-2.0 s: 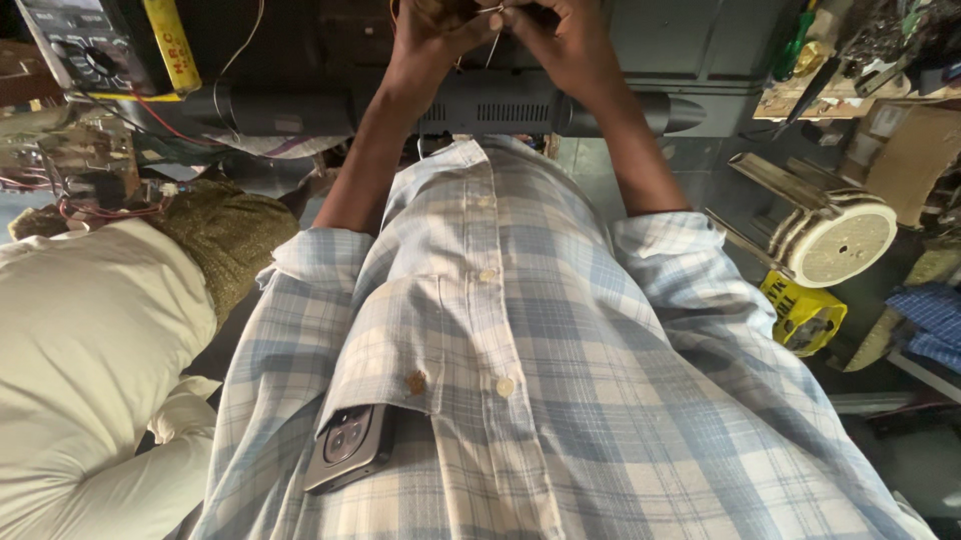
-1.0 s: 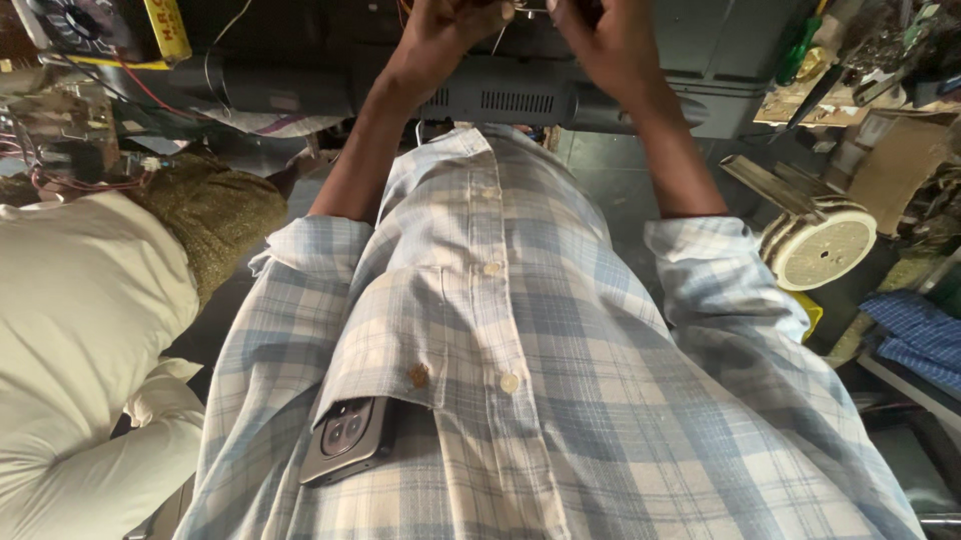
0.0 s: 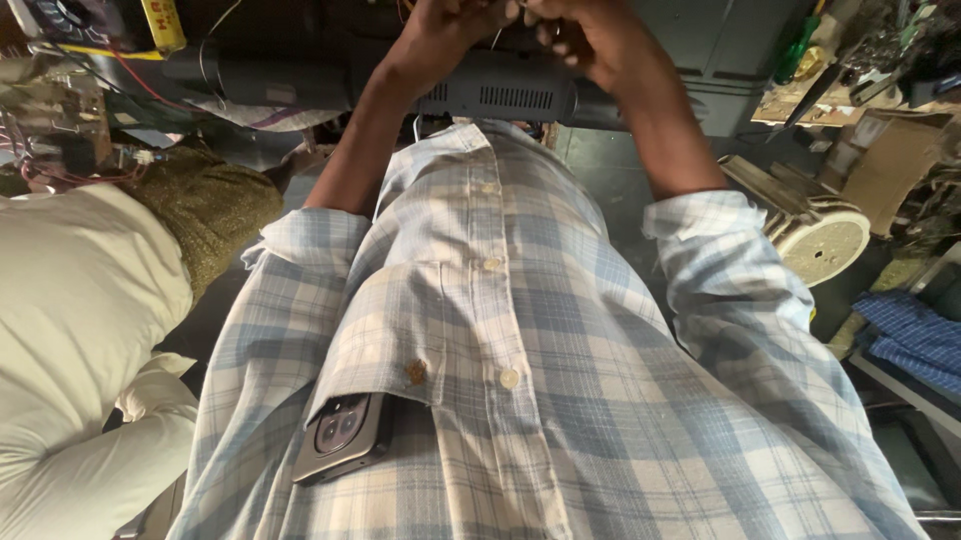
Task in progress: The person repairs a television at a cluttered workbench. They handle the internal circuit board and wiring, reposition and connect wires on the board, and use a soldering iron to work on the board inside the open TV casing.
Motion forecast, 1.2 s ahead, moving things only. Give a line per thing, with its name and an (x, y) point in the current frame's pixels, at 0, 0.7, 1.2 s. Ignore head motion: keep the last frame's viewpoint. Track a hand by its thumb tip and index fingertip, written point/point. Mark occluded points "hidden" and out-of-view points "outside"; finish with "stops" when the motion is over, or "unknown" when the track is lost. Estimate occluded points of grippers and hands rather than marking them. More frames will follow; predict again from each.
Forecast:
left hand: (510, 6)/(486, 24) (508, 1)/(500, 12) (503, 4)/(510, 1)

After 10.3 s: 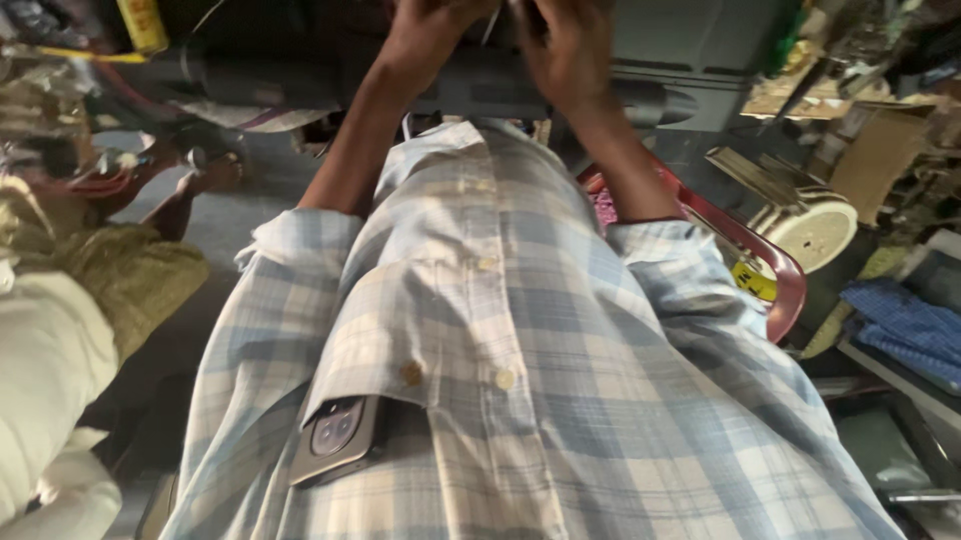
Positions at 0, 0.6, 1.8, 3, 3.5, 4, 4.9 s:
thin white wire: hidden hidden hidden (536, 8) (561, 14) (561, 1) hidden
left hand: outside outside/(492, 0) (498, 2)/(494, 5) (500, 7)/outside outside outside outside
right hand: (514, 4)/outside (521, 11)/outside outside/(526, 5) (555, 25)/(567, 1) unknown

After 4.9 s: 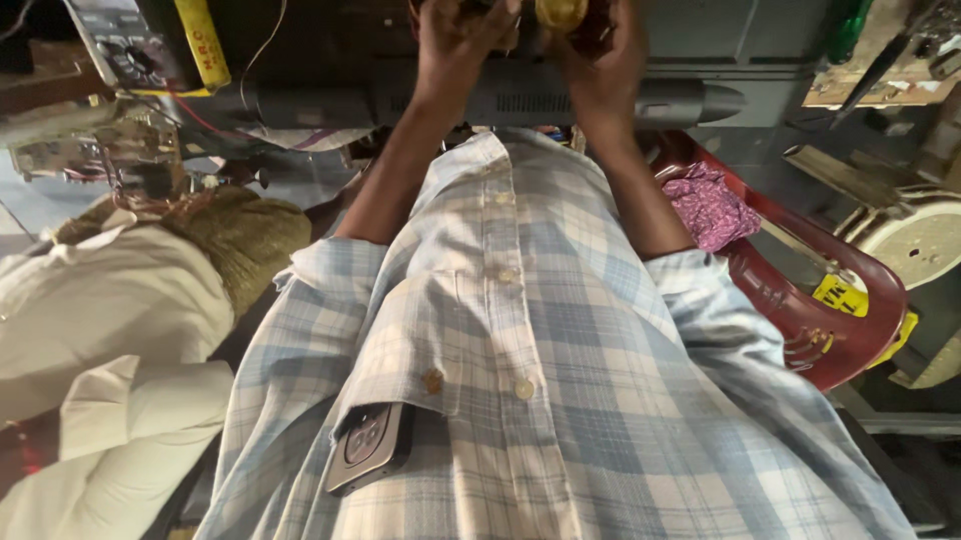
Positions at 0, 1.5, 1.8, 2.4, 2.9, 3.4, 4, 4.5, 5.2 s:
small round yellow flux tin: (560, 9) (551, 26) (553, 28) hidden hidden hidden hidden hidden (717, 15)
yellow and red wire bundle: (414, 9) hidden hidden hidden hidden hidden hidden hidden outside
left hand: (512, 0)/(507, 7) (527, 5)/(519, 15) (525, 8)/(516, 17) (525, 11)/(521, 27) (526, 24)/(520, 41) (525, 18)/(524, 38) (520, 22)/(521, 39) (526, 23)/(515, 42) (495, 5)/(498, 12)
right hand: (547, 27)/outside (535, 40)/(558, 8) (540, 41)/(559, 17) (559, 28)/(577, 22) (557, 38)/(561, 25) (552, 39)/(555, 31) (551, 39)/(552, 26) (570, 38)/(577, 25) (733, 1)/outside

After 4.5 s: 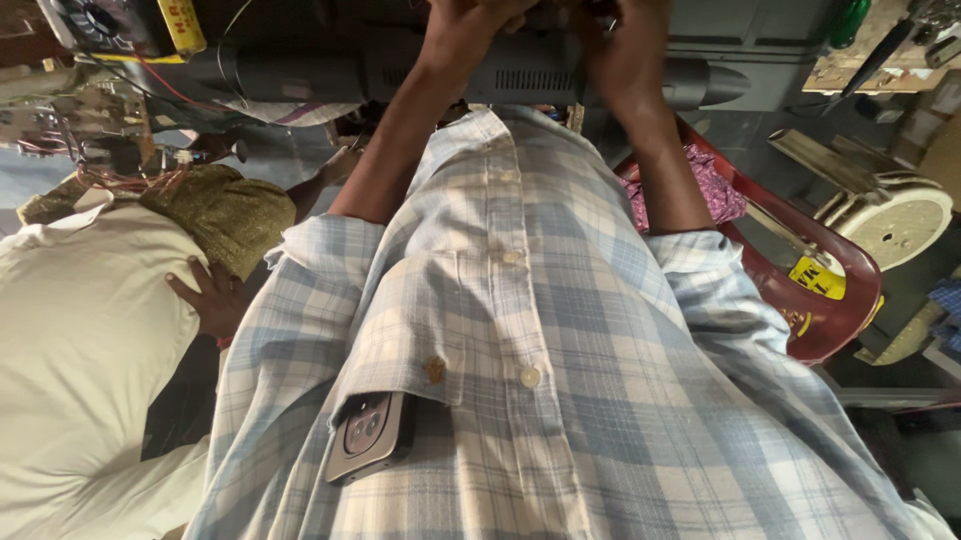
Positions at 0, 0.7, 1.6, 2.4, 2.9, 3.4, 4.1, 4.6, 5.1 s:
green solder spool: hidden hidden hidden hidden (328, 128) (408, 97) (537, 105) (584, 97) (551, 40)
black-handled soldering iron: (883, 52) (883, 52) (883, 52) (883, 52) (883, 52) (918, 34) (785, 90) (698, 29) outside
left hand: outside/(519, 10) outside unknown
right hand: (575, 9)/outside outside (630, 81)/(629, 76) (658, 141)/(656, 127) (880, 108)/(896, 76) (868, 78)/(888, 45) (719, 155)/(731, 150) (639, 103)/(657, 90) (662, 34)/(671, 3)

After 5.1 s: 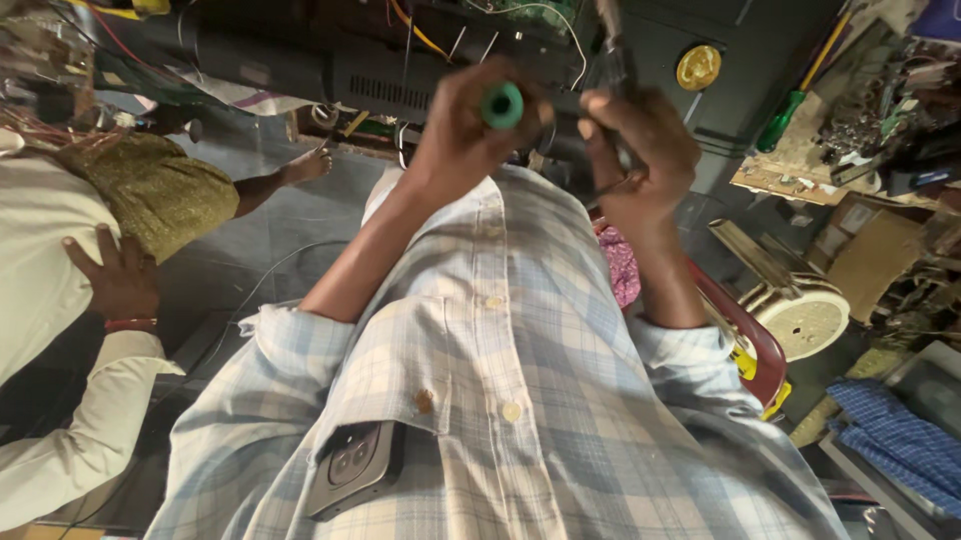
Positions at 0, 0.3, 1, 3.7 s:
green solder spool: (502, 105) (454, 11) (466, 59) (457, 74)
black-handled soldering iron: (617, 63) (749, 38) (691, 16) hidden
left hand: (534, 114)/(528, 98) (493, 3)/outside (493, 52)/(484, 48) (488, 67)/(482, 62)
right hand: (595, 122)/(601, 99) (736, 82)/(762, 13) (763, 7)/outside unknown

